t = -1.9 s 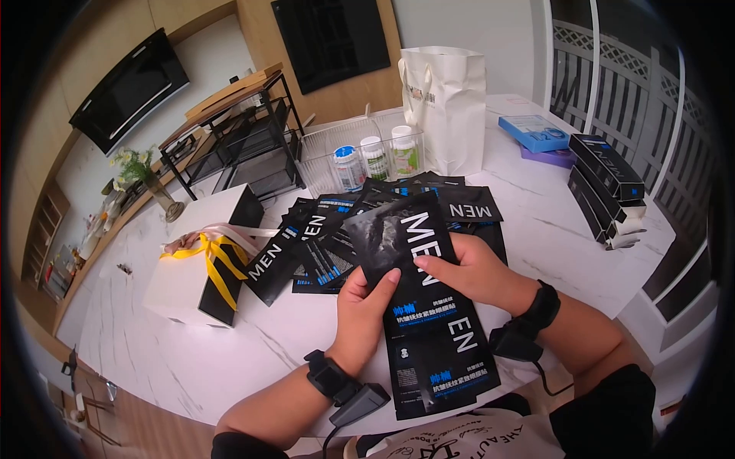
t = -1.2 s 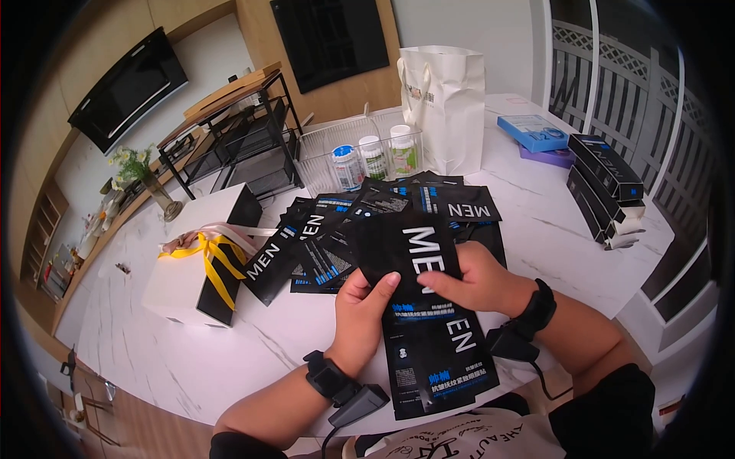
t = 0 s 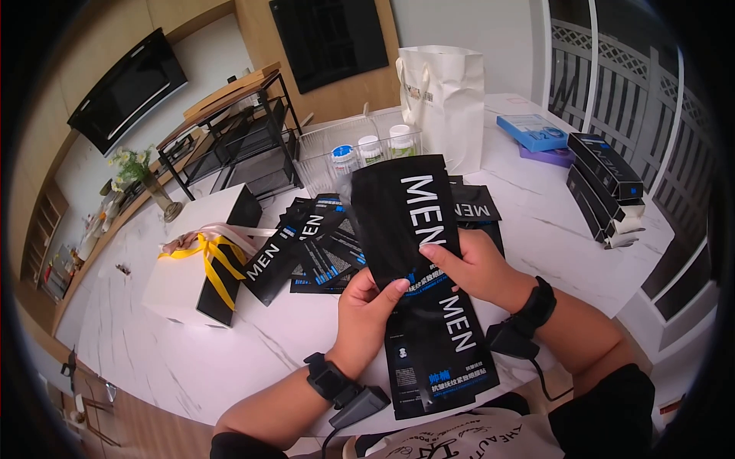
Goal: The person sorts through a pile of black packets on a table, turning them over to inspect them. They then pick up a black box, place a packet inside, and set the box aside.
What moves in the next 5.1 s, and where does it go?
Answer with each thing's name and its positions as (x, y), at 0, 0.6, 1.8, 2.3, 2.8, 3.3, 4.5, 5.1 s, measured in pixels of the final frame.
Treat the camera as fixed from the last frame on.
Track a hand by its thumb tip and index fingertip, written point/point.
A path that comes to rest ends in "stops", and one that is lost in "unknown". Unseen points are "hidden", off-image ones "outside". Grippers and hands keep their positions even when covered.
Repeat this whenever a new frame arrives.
black MEN mask packet: (404, 232) (404, 238) (406, 213) (394, 281) (420, 289) (426, 302) (416, 284) (415, 268)
left hand: (403, 277)/(403, 270) (397, 275)/(398, 267) (388, 271)/(392, 267) (354, 261)/(390, 255) (397, 273)/(400, 258) stops
right hand: (425, 253)/(424, 253) (426, 265)/(421, 260) (417, 278)/(419, 278) (438, 248)/(421, 235) (449, 215)/(432, 211) (422, 254)/(425, 256) (416, 285)/(407, 266) (420, 265)/(412, 248)

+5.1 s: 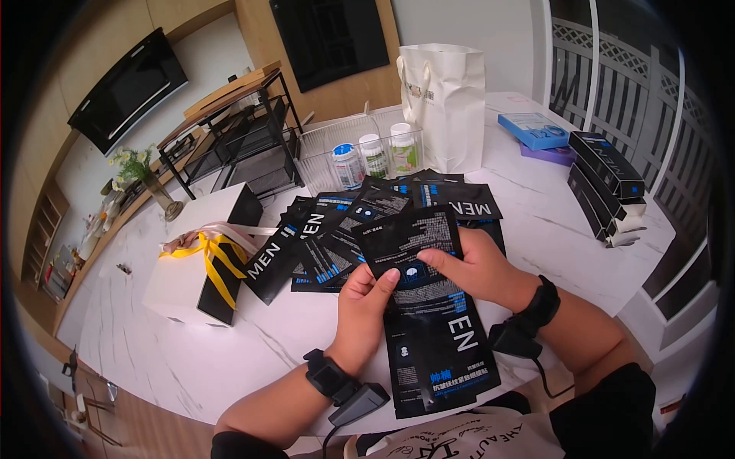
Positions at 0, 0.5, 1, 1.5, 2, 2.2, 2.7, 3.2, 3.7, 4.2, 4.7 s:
black MEN mask packet: (416, 266) (416, 265) (393, 242) (399, 234) (406, 219) (400, 226) (416, 222) (423, 277) (433, 335) (440, 347) (446, 355)
left hand: (394, 269)/(401, 260) (400, 273)/(406, 261) (393, 271)/(397, 259) (395, 270)/(399, 259) (418, 286)/(417, 281) (417, 283)/(413, 269) (374, 262)/(392, 261) (401, 275)/(408, 259) (408, 287)/(416, 275) (421, 309)/(428, 288) (424, 315)/(433, 294)
right hand: (421, 264)/(413, 246) (423, 257)/(417, 241) (418, 260)/(416, 249) (425, 252)/(423, 239) (433, 239)/(428, 222) (425, 252)/(422, 226) (438, 254)/(434, 228) (442, 263)/(427, 269) (444, 302)/(422, 314) (457, 233)/(444, 235) (445, 246)/(446, 211)

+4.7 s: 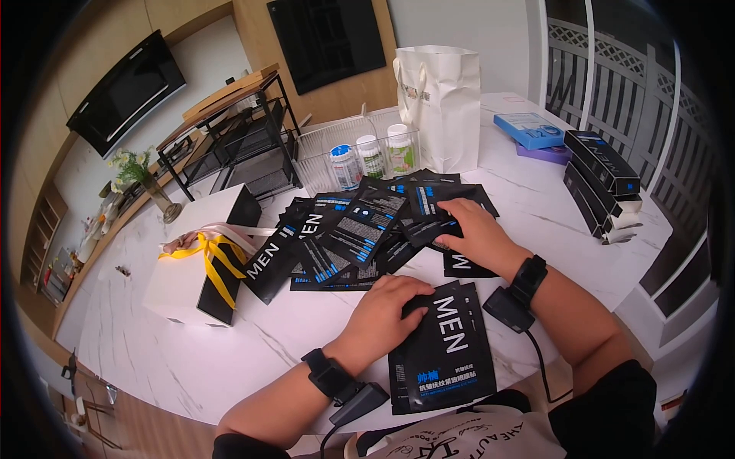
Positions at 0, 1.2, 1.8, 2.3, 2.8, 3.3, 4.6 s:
black MEN mask packet: (451, 201) (423, 230) (423, 285) (445, 284) (447, 282) (431, 254) (415, 234)
left hand: (421, 312)/(430, 291) (393, 272)/(397, 252) (386, 265)/(394, 256) (400, 274)/(400, 265) (398, 277)/(400, 267) (405, 272)/(406, 260) (394, 268)/(399, 256)
right hand: (442, 244)/(443, 210) (446, 209)/(446, 179) (419, 251)/(412, 244) (423, 270)/(431, 264) (425, 268)/(433, 263) (427, 236)/(429, 234) (426, 236)/(425, 229)

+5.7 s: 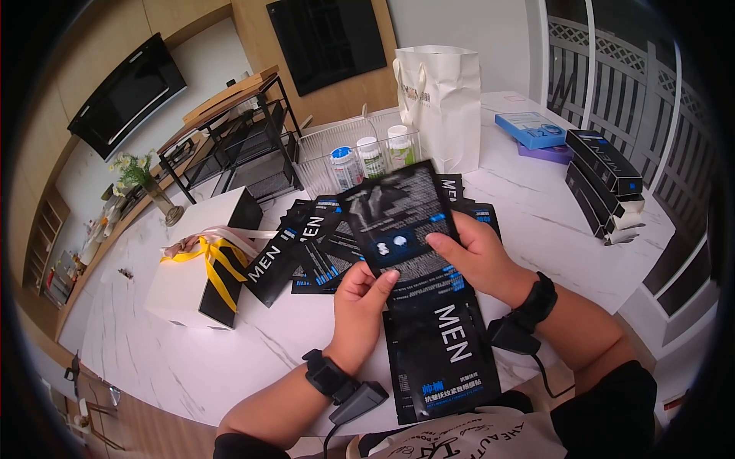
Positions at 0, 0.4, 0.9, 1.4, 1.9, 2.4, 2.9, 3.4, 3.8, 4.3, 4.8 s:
black MEN mask packet: (402, 235) (400, 213) (403, 208) (437, 284) (425, 284) (421, 297) (422, 297) (411, 267) (412, 262) (408, 258) (401, 250)
left hand: (393, 273)/(394, 267) (406, 280)/(405, 268) (399, 275)/(403, 272) (370, 261)/(397, 255) (393, 268)/(382, 244) (388, 271)/(396, 260) (390, 270)/(397, 260) (391, 271)/(398, 259) (402, 278)/(403, 264) (395, 274)/(396, 260) (395, 272)/(398, 261)
right hand: (430, 235)/(431, 236) (432, 224)/(431, 226) (437, 227)/(436, 226) (435, 264)/(434, 258) (439, 220)/(425, 218) (423, 259)/(429, 252) (425, 260)/(428, 249) (425, 243)/(426, 244) (426, 242)/(426, 238) (423, 252)/(415, 239) (420, 261)/(425, 255)

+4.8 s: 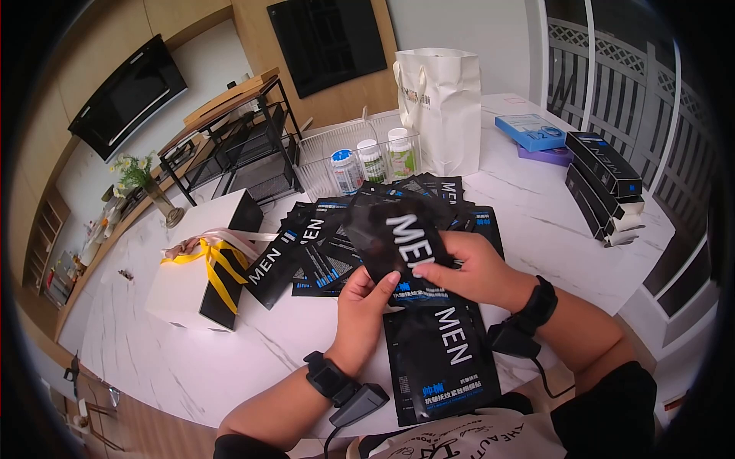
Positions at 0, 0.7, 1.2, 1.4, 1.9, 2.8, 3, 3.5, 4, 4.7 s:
black MEN mask packet: (401, 252) (405, 237) (406, 210) (399, 216) (398, 217) (401, 221) (399, 239) (431, 311) (442, 330) (449, 339)
left hand: (395, 274)/(398, 263) (399, 278)/(401, 264) (402, 278)/(402, 270) (400, 278)/(396, 273) (398, 278)/(391, 281) (377, 268)/(375, 255) (383, 271)/(382, 257) (396, 280)/(390, 258) (422, 312)/(426, 288) unknown
right hand: (420, 264)/(425, 258) (423, 250)/(423, 240) (427, 237)/(426, 239) (425, 253)/(423, 247) (427, 255)/(423, 238) (426, 250)/(424, 249) (419, 278)/(405, 258) (424, 281)/(413, 254) (441, 245)/(442, 221) (448, 231)/(449, 219)

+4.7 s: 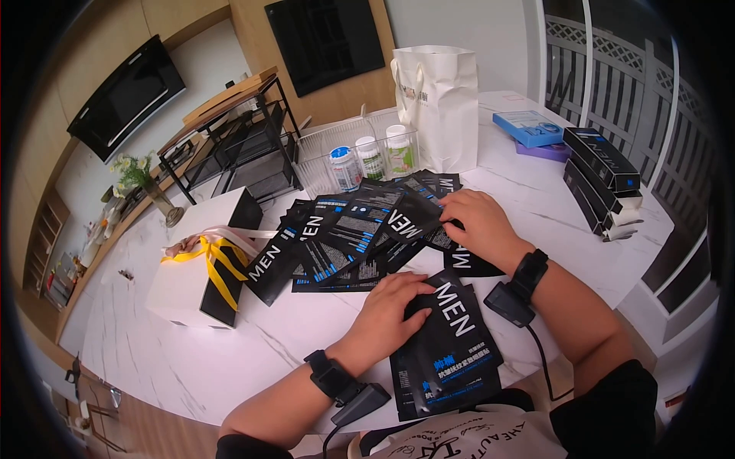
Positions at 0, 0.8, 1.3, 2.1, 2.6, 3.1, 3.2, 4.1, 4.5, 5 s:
black MEN mask packet: (411, 216) (446, 169) (418, 274) (420, 284) (418, 286) (410, 258) (413, 262) (405, 253) (404, 250) (396, 241)
right hand: (447, 226)/(447, 214) (494, 156)/(492, 155) (437, 216)/(439, 217) (426, 231)/(428, 232) (424, 232)/(422, 234) (421, 241)/(416, 237) (419, 247)/(413, 241) (420, 245)/(417, 240) (418, 255)/(413, 243) (419, 256)/(414, 242)

